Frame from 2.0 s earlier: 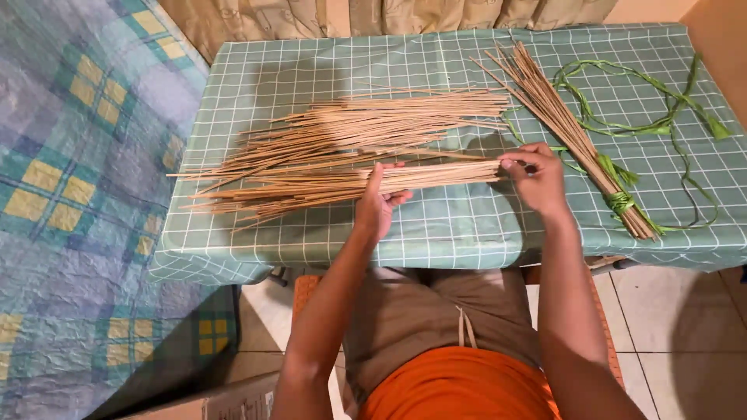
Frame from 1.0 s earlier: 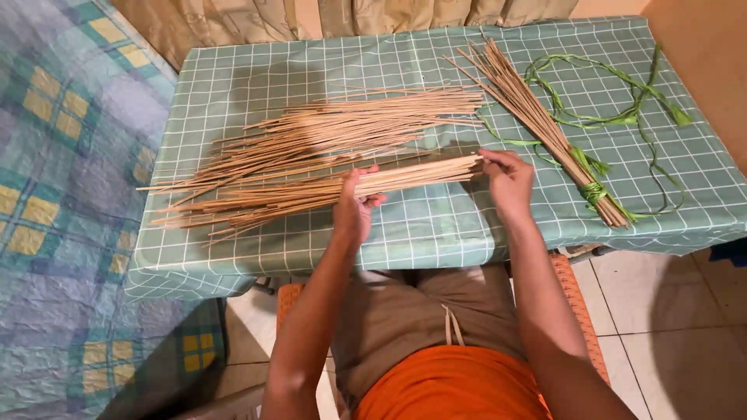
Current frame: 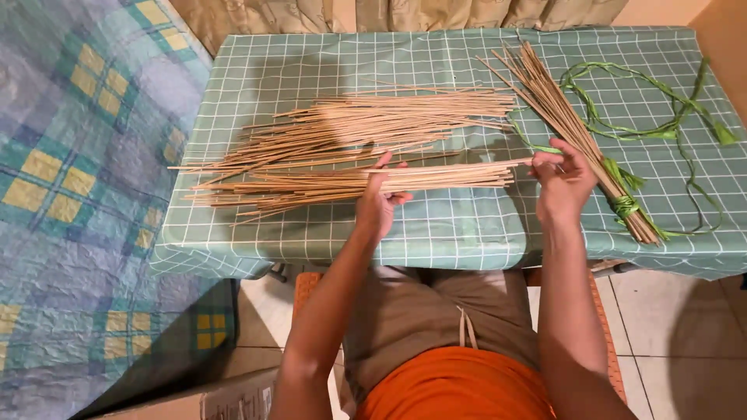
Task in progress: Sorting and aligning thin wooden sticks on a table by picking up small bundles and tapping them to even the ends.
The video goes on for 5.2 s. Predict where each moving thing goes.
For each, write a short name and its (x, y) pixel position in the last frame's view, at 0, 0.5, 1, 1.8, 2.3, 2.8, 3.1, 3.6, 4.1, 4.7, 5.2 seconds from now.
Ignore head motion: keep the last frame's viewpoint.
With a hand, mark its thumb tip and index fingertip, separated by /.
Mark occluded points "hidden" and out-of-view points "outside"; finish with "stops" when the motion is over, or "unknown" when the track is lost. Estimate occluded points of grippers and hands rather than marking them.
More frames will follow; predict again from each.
single thin wooden stick: hidden hidden hidden hidden hidden (331, 164) (333, 164) (385, 166) (382, 172) hidden hidden
right hand: (535, 160)/(555, 139) (521, 162)/(543, 141) (522, 157)/(525, 147) (515, 162)/(522, 154) (525, 158)/(518, 149) (450, 154)/(446, 153) (457, 149)/(452, 147) (526, 160)/(524, 158) (529, 174)/(527, 169) (515, 178)/(506, 169) (476, 144)/(467, 136)

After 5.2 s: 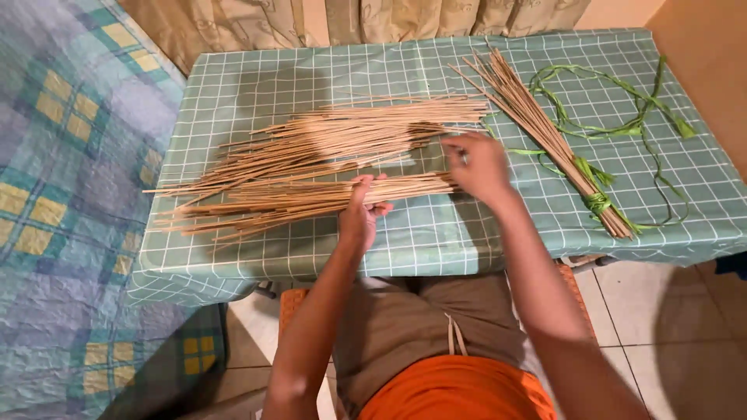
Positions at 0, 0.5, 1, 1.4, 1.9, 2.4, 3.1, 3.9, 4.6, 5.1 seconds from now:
single thin wooden stick: hidden (306, 174) (404, 145) (392, 167) (380, 172) (375, 177) hidden hidden hidden hidden
right hand: (451, 152)/(442, 145) (408, 162)/(406, 159) (534, 142)/(539, 144) (529, 162)/(533, 163) (520, 163)/(523, 165) (518, 164)/(521, 166) (497, 169)/(492, 171) (489, 179)/(484, 168) (502, 175)/(505, 161) (476, 150)/(471, 154)

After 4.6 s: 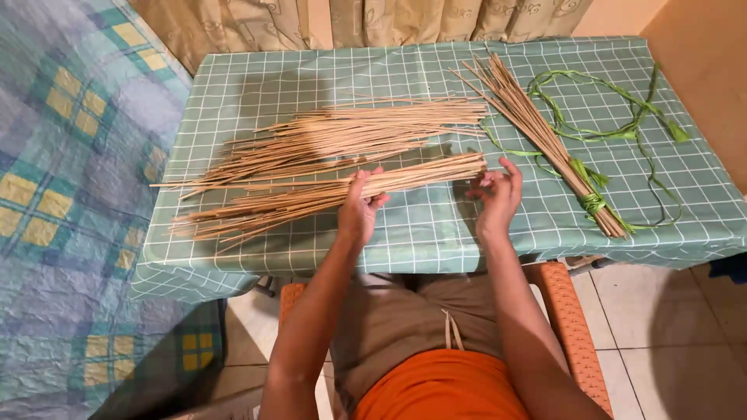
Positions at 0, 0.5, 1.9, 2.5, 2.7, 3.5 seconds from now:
left hand: (362, 172)/(368, 175) (366, 173)/(375, 177) (373, 186)/(385, 184) (373, 186)/(383, 186) (370, 184)/(380, 184) (374, 186)/(386, 186)
right hand: (498, 173)/(502, 160) (473, 147)/(469, 152) (458, 159)/(456, 172) (492, 163)/(463, 171) (503, 167)/(459, 160) (496, 163)/(469, 165)

